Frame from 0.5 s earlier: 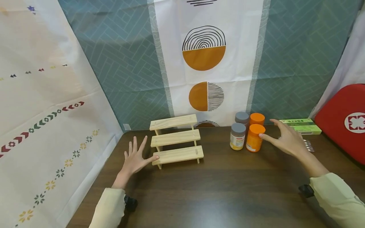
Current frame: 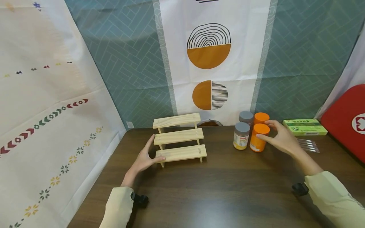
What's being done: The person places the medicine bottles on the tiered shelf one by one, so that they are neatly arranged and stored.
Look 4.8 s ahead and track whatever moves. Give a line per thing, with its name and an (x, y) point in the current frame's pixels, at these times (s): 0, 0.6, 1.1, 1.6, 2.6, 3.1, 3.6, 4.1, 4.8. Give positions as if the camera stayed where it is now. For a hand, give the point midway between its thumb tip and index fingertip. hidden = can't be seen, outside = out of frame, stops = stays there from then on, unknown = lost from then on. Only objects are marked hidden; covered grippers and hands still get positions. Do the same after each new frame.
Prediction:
orange medicine bottle: (259, 138) (259, 138) (261, 137) (267, 123) (216, 99) (179, 105) (165, 110) stops
right hand: (260, 129) (259, 129) (261, 128) (268, 115) (214, 89) (176, 95) (161, 101) (162, 101) (183, 106)

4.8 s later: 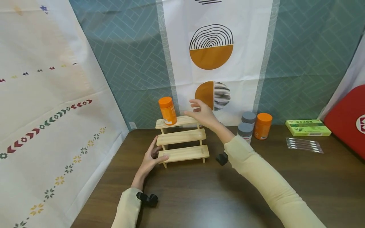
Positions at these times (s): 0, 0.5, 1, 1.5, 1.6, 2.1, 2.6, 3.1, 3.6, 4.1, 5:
white bottle with gray cap: (245, 132) (245, 132) (245, 132) (244, 136) (244, 136) (243, 137) (243, 137) (242, 137) (236, 129) (223, 119) (194, 107)
right hand: (185, 106) (212, 113) (243, 117) (242, 123) (241, 124) (241, 126) (241, 125) (241, 125) (236, 117) (221, 106) (190, 95)

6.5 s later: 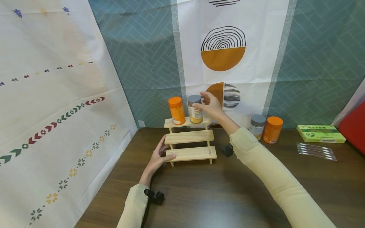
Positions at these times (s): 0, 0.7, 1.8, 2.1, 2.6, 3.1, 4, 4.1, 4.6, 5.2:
orange medicine bottle: (273, 130) (273, 130) (273, 130) (273, 130) (275, 129) (274, 129) (275, 121) (273, 121) (259, 120) (223, 120)
right hand: (196, 98) (228, 110) (278, 115) (277, 118) (276, 121) (275, 121) (276, 112) (274, 111) (260, 109) (223, 111)

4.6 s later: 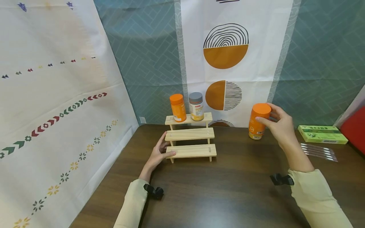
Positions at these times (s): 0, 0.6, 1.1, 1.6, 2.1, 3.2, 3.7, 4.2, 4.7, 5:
orange medicine bottle: (259, 118) (224, 118) (197, 122) (183, 124) (179, 124) stops
right hand: (261, 108) (224, 109) (196, 113) (181, 115) (178, 116) (185, 119) (207, 119) (235, 111) (261, 108) (263, 110)

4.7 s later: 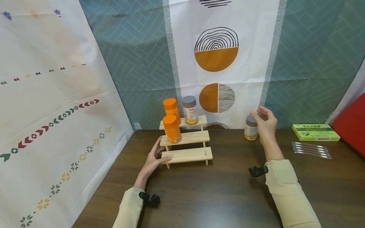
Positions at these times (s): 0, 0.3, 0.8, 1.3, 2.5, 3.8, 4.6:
white bottle with gray cap: (251, 128) (251, 128) (251, 127) (251, 128) (246, 124) (213, 124) (194, 126)
right hand: (254, 108) (257, 110) (253, 116) (253, 118) (248, 115) (212, 115) (191, 117)

